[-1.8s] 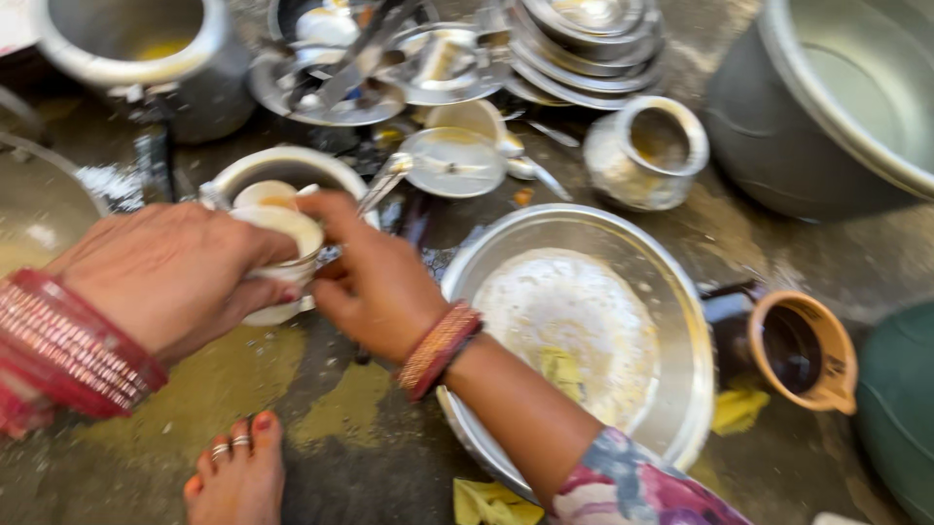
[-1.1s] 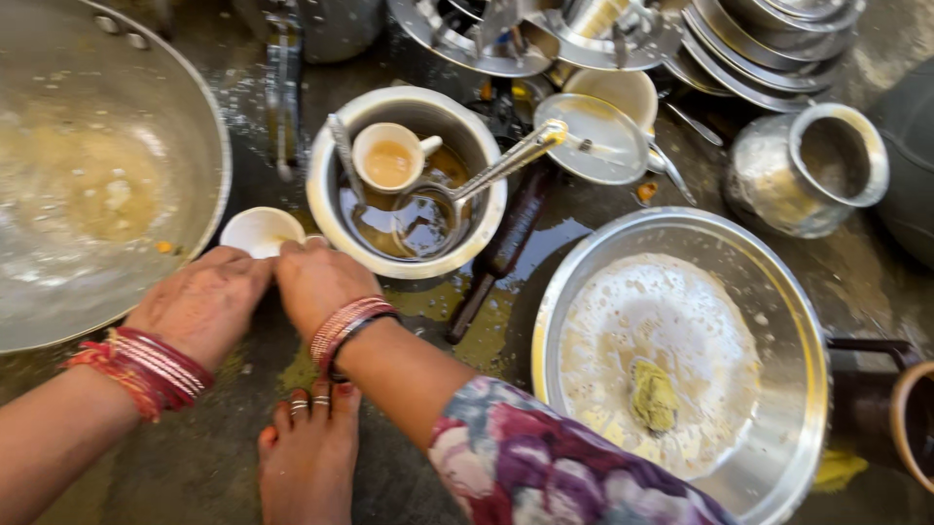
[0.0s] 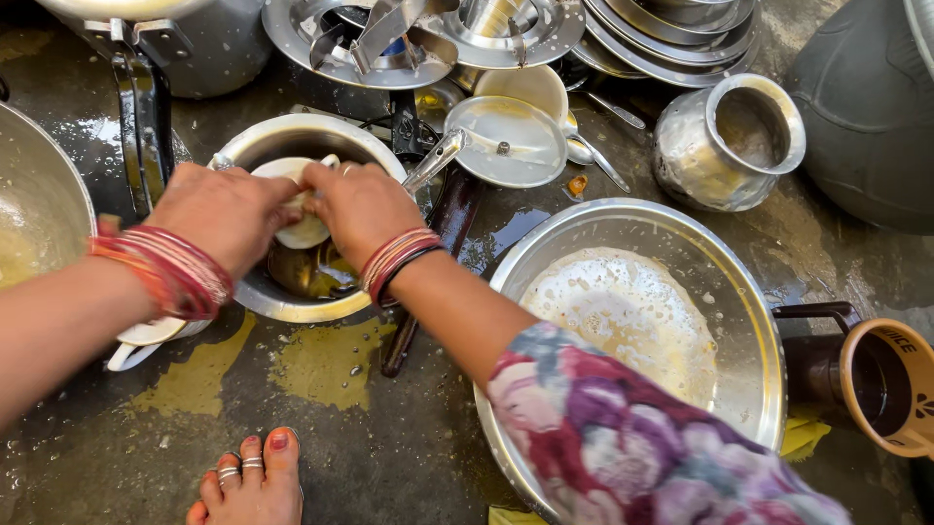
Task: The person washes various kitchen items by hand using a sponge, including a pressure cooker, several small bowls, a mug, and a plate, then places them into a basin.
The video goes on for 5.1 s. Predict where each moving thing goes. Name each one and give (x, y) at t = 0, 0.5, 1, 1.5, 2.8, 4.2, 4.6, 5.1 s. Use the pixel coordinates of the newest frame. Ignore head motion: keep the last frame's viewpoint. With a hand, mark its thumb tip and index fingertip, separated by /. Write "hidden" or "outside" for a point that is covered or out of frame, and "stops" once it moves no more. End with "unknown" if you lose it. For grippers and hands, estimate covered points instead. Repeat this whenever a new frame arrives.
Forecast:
white ceramic mug: (296, 201) (295, 155) (536, 219) (568, 292) (638, 349) (722, 346) (724, 305) (717, 309)
yellow scrubbing sponge: hidden hidden hidden (649, 328) hidden hidden (861, 270) (834, 341)
left hand: (282, 208)/(284, 203) (254, 94)/(312, 118) (561, 173)/(558, 183) (581, 259)/(577, 261) (639, 297)/(647, 301) (715, 284)/(698, 299) (696, 239)/(688, 246) (686, 237)/(674, 254)
right hand: (314, 195)/(317, 182) (338, 111)/(318, 146) (611, 237)/(573, 220) (635, 345)/(657, 320) (679, 338)/(638, 323) (738, 300)/(713, 289) (877, 298)/(894, 274) (888, 382)/(909, 362)

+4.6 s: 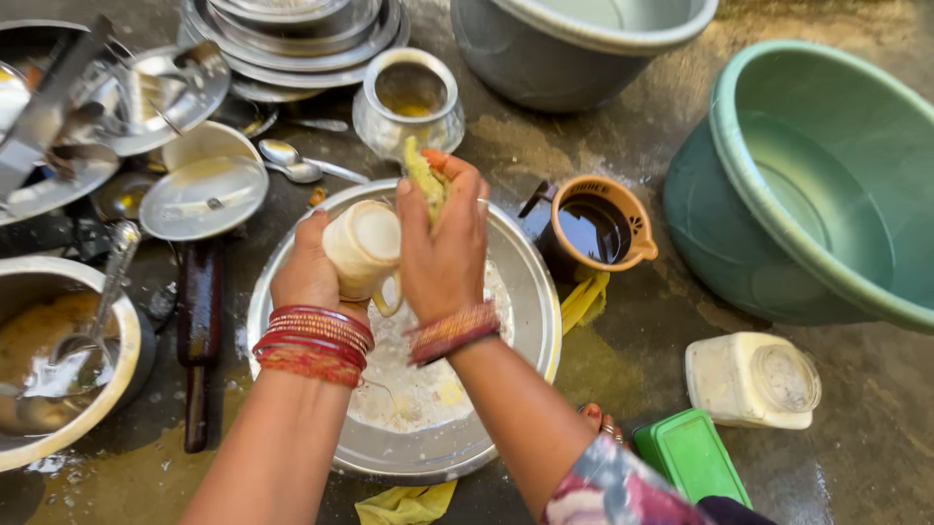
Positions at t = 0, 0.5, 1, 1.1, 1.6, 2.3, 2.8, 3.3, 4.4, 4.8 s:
white ceramic mug: (362, 248) (350, 253) (360, 218) (366, 216) (406, 205) (387, 219) (4, 308) outside outside outside
yellow scrubbing sponge: (425, 175) (391, 241) (405, 228) hidden hidden hidden hidden hidden outside outside
left hand: (320, 212)/(340, 217) (303, 216)/(329, 229) (321, 171)/(346, 199) (331, 159)/(356, 196) (361, 103)/(378, 122) (410, 212)/(384, 206) (53, 386)/outside outside outside outside
right hand: (396, 195)/(405, 173) (383, 252)/(375, 233) (402, 249)/(395, 209) (388, 255)/(356, 184) (418, 148)/(373, 159) (442, 104)/(405, 123) (67, 249)/(81, 265) (13, 513)/outside outside outside

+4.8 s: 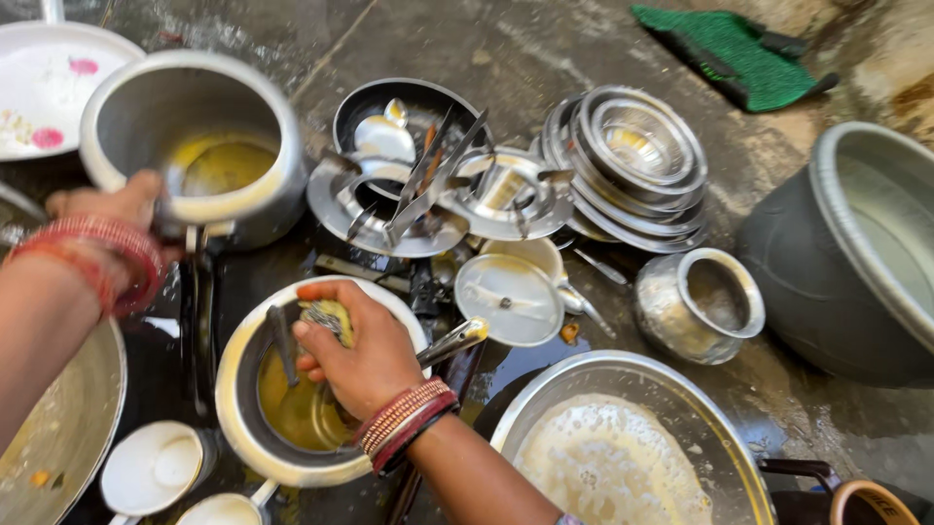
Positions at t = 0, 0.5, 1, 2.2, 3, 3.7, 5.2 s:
yellow scrubbing sponge: (327, 319) (408, 310) (409, 322) (552, 412) (634, 458) (722, 507) (813, 458)
steel tea strainer: (430, 354) (430, 354) (379, 386) (543, 321) (535, 427) outside outside
aluminium pressure cooker: (197, 146) (201, 149) (234, 172) stops
left hand: (159, 181)/(117, 198) (218, 195)/(173, 218) (363, 421)/(359, 344) (481, 289)/(485, 256) (518, 392)/(525, 397) (664, 458)/(684, 461) (765, 434)/(736, 434)
right hand: (299, 325)/(302, 297) (394, 318)/(399, 281) (393, 328)/(397, 291) (513, 425)/(530, 376) (543, 467)/(552, 431) (723, 495)/(713, 471) (881, 460)/(798, 430)

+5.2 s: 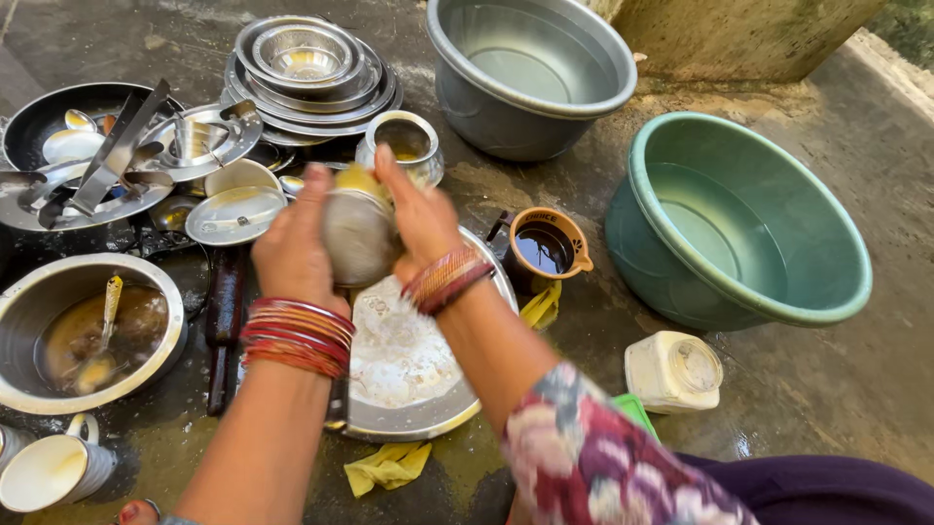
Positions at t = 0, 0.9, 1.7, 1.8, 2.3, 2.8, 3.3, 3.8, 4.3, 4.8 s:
yellow scrubbing sponge: (360, 182) hidden hidden (325, 283) (317, 292) (245, 398) (243, 461) (277, 361) (388, 180) (330, 226)
steel tea strainer: (356, 238) (280, 202) (308, 231) (308, 232) (156, 217) (161, 358) (158, 425) (153, 434) stops
steel spoon: (107, 328) (107, 328) (107, 328) (107, 328) (107, 328) (107, 328) (110, 305) (66, 277) (352, 214) (315, 164)
left hand: (310, 178)/(331, 196) (257, 187)/(292, 189) (302, 217)/(319, 222) (299, 220)/(316, 226) (101, 206)/(151, 191) (65, 305)/(38, 310) (129, 354)/(99, 338) (62, 262)/(88, 263) (338, 216)/(327, 196) (294, 184)/(314, 184)
right hand: (374, 159)/(357, 173) (297, 235)/(288, 204) (325, 260)/(317, 244) (333, 257)/(325, 258) (273, 302)/(301, 279) (215, 416)/(236, 395) (223, 487)/(236, 460) (255, 326)/(259, 334) (363, 165)/(350, 176) (309, 223)/(302, 217)

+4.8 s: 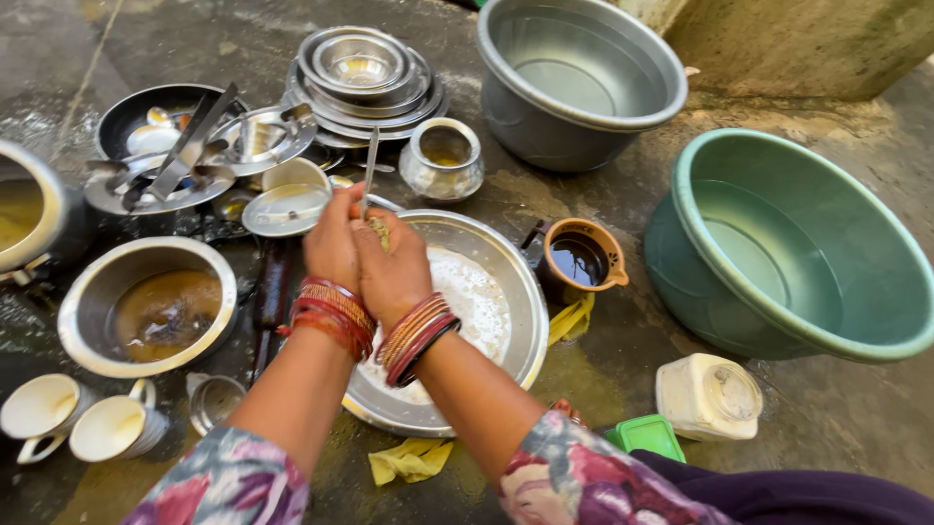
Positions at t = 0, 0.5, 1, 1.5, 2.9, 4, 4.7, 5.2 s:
yellow scrubbing sponge: (378, 229) (414, 236) (424, 210) (426, 173) (273, 326) outside outside (16, 183)
steel spoon: (369, 172) (364, 217) (407, 233) (402, 201) hidden hidden hidden hidden
left hand: (349, 190)/(366, 190) (367, 198)/(375, 209) (387, 235)/(392, 229) (401, 211)/(412, 246) (251, 373)/(263, 352) outside outside outside
right hand: (360, 225)/(354, 219) (379, 246)/(393, 254) (393, 221)/(403, 220) (411, 169)/(410, 182) (251, 331)/(261, 330) outside outside outside

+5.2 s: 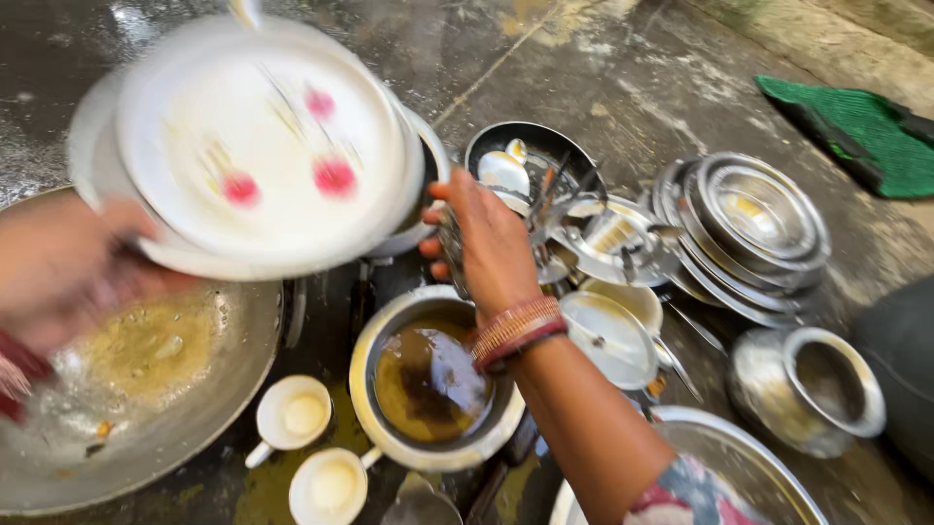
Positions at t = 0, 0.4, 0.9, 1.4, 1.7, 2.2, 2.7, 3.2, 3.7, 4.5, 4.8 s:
yellow scrubbing sponge: (451, 241) (566, 443) (563, 427) (652, 421) outside outside outside outside outside outside hidden
white plate with pink flowers: (260, 141) (454, 363) (460, 400) (524, 403) outside outside outside outside outside outside outside
wide shallow metal bowl: (241, 163) (407, 362) (384, 388) (384, 388) (384, 388) (384, 388) (384, 388) (384, 388) hidden hidden hidden
long-handled perforated skimmer: (247, 17) (545, 207) (562, 394) stops
left hand: (160, 233)/(179, 245) (328, 401)/(343, 403) (344, 435)/(321, 336) (434, 423)/(405, 339) outside/(529, 444) outside outside outside/(607, 514) outside/(621, 513) outside/(609, 487) outside/(628, 482)
right hand: (460, 187)/(437, 202) (529, 433)/(541, 411) (527, 428)/(558, 396) (617, 405)/(631, 398) outside outside outside outside outside outside outside

